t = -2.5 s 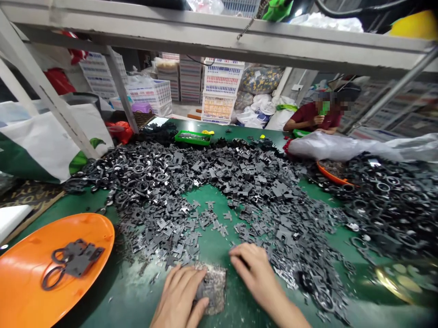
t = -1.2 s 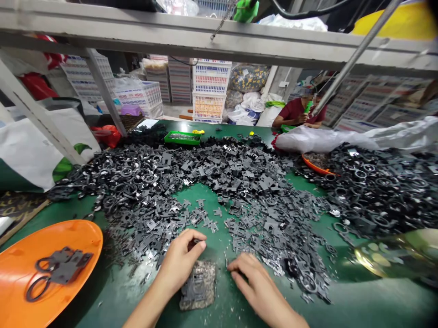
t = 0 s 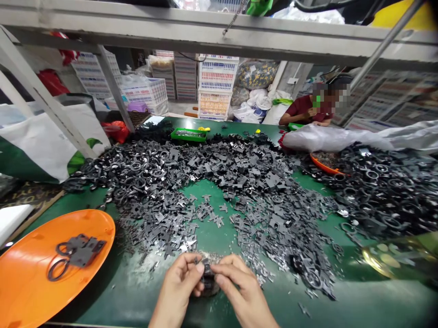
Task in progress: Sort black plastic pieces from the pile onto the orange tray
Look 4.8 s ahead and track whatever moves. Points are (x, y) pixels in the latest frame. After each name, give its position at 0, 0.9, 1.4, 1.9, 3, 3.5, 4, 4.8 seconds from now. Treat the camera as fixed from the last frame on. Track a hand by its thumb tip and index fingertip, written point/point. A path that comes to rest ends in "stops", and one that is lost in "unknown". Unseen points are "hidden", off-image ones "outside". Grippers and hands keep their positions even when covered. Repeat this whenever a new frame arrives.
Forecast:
black plastic base plate: (201, 280) (201, 280) (203, 280) (205, 280) (200, 275) (200, 269) (200, 277) (200, 277)
small black plastic latch: (208, 273) (205, 276) (206, 269) (208, 263) (207, 273) hidden hidden hidden
left hand: (205, 262)/(202, 261) (177, 270)/(178, 265) unknown
right hand: (216, 276)/(207, 274) (212, 273)/(216, 288) (199, 284)/(203, 286) (212, 260)/(214, 274) (212, 272)/(217, 289) (208, 272)/(213, 280) (205, 252)/(210, 257) (203, 246)/(206, 252)

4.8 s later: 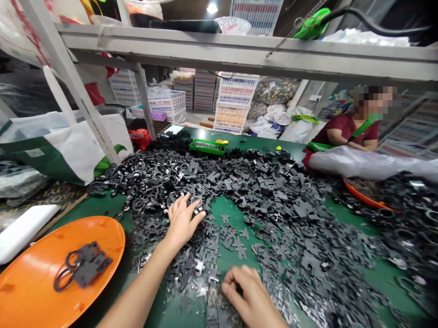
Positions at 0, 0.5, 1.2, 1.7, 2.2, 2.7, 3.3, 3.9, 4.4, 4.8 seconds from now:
black plastic ring piece: hidden (224, 267) (222, 272) (219, 273) (226, 282) (212, 293) (205, 306) (206, 304) (207, 308) (211, 313)
left hand: (202, 214)/(200, 203) (219, 263)/(222, 251) (217, 271)/(222, 273) (214, 269)/(219, 271) (224, 292)/(207, 254) (215, 327)/(205, 291) outside/(211, 306) outside/(215, 307) outside/(215, 308) (214, 320)/(217, 312)
right hand: (224, 284)/(227, 292) (223, 275)/(219, 254) (229, 286)/(224, 276) (227, 283)/(221, 273) (232, 289)/(225, 273) (231, 319)/(224, 305) outside/(217, 317) (222, 326)/(217, 312) outside/(212, 318) (224, 322)/(214, 307)

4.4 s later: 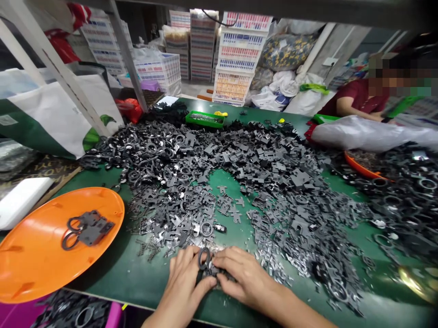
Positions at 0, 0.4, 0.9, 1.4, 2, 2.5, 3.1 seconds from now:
black plastic base plate: hidden (223, 286) (221, 283) (221, 282) (221, 282) (225, 277) hidden
black plastic ring piece: (205, 260) (208, 264) (208, 267) (208, 267) (209, 267) (214, 261) hidden
left hand: (211, 278)/(212, 260) (210, 269)/(213, 263) (210, 272)/(215, 264) (211, 271)/(215, 266) (212, 272)/(216, 265) (213, 270)/(214, 263) (219, 285)/(216, 252)
right hand: (219, 275)/(209, 267) (219, 270)/(211, 259) (226, 260)/(222, 260) (220, 257)/(222, 266) (220, 257)/(221, 263) (253, 202)/(251, 201) (243, 278)/(236, 275)

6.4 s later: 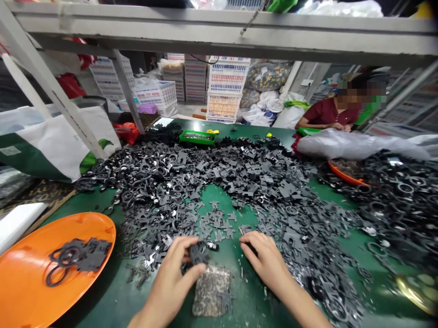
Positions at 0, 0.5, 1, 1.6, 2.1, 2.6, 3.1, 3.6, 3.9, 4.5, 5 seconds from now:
black plastic base plate: (198, 253) (216, 286) (211, 295) stops
small black plastic latch: (225, 300) (225, 300) (225, 300) (235, 293) (243, 288) (239, 290) (236, 288) (218, 288) (195, 248) (199, 238) (208, 245)
left hand: (200, 262)/(201, 243) (213, 283)/(217, 266) (209, 242)/(213, 239) (254, 310)/(260, 308) (244, 280)/(234, 284) (241, 291)/(229, 298) (163, 284)/(163, 283) (164, 260)/(166, 260) (188, 259)/(188, 246) (179, 244)/(174, 243) (193, 254)/(194, 258)
right hand: (243, 245)/(240, 246) (254, 285)/(246, 282) (259, 280)/(255, 282) (273, 276)/(266, 273) (248, 299)/(246, 302) (243, 297)/(243, 284) (238, 296)/(240, 305) (221, 288)/(223, 296) (202, 253)/(199, 251) (202, 242)/(199, 238) (208, 250)/(207, 254)

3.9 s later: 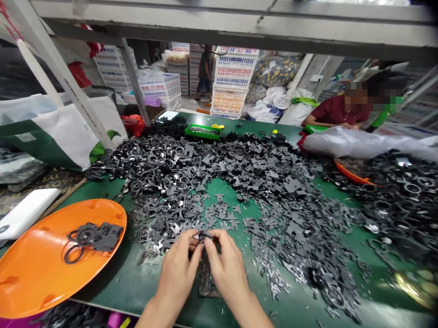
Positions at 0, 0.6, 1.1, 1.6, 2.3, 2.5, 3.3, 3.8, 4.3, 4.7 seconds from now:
black plastic ring piece: hidden hidden hidden hidden hidden hidden hidden (205, 250) (207, 270) (205, 271)
small black plastic latch: (204, 236) (208, 227) (216, 234) (220, 265) (226, 277) (224, 275) hidden hidden hidden hidden
left hand: (198, 246)/(197, 234) (189, 232)/(183, 231) (202, 241)/(203, 245) (209, 261)/(211, 266) (211, 285)/(215, 261) (211, 286)/(217, 266) (213, 287)/(220, 273) (211, 260)/(209, 264) (213, 286)/(212, 265) (213, 285)/(213, 268)
right hand: (211, 241)/(208, 239) (211, 231)/(207, 227) (216, 238)/(215, 242) (225, 265)/(229, 275) (233, 281)/(235, 291) (234, 281)/(234, 291) (222, 240)/(217, 234) (219, 274)/(219, 265) (224, 279)/(217, 271) (222, 283)/(219, 280)

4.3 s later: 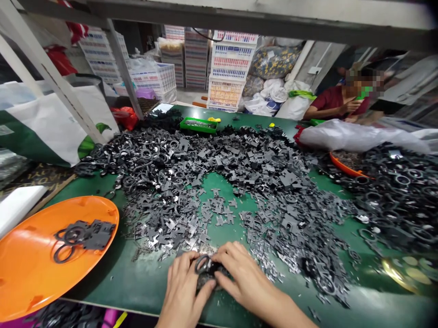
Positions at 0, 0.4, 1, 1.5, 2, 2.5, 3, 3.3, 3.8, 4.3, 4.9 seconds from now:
black plastic base plate: hidden hidden (220, 290) (219, 286) (219, 286) (220, 283) (220, 282) (221, 279) stops
black plastic ring piece: (203, 264) (201, 266) (203, 269) (205, 274) (205, 271) (206, 268) (206, 264) (213, 254) stops
flat notched black plastic plate: hidden hidden hidden hidden hidden hidden hidden (292, 223) (279, 231) (281, 242) (236, 204)
left hand: (208, 280)/(208, 259) (208, 279)/(208, 262) (206, 278)/(210, 265) (205, 277)/(211, 269) (206, 277)/(211, 269) (207, 277)/(211, 268) (207, 274)/(209, 267) (208, 273)/(207, 268) (208, 261)/(207, 253) (253, 227)/(259, 224) (231, 205)/(234, 207)
right hand: (220, 273)/(212, 265) (217, 276)/(215, 273) (208, 269)/(205, 266) (218, 262)/(222, 271) (216, 263)/(221, 270) (214, 262)/(220, 266) (228, 252)/(224, 248) (291, 222)/(295, 220) (282, 227)/(277, 221) (276, 245)/(274, 234) (243, 211)/(243, 210)

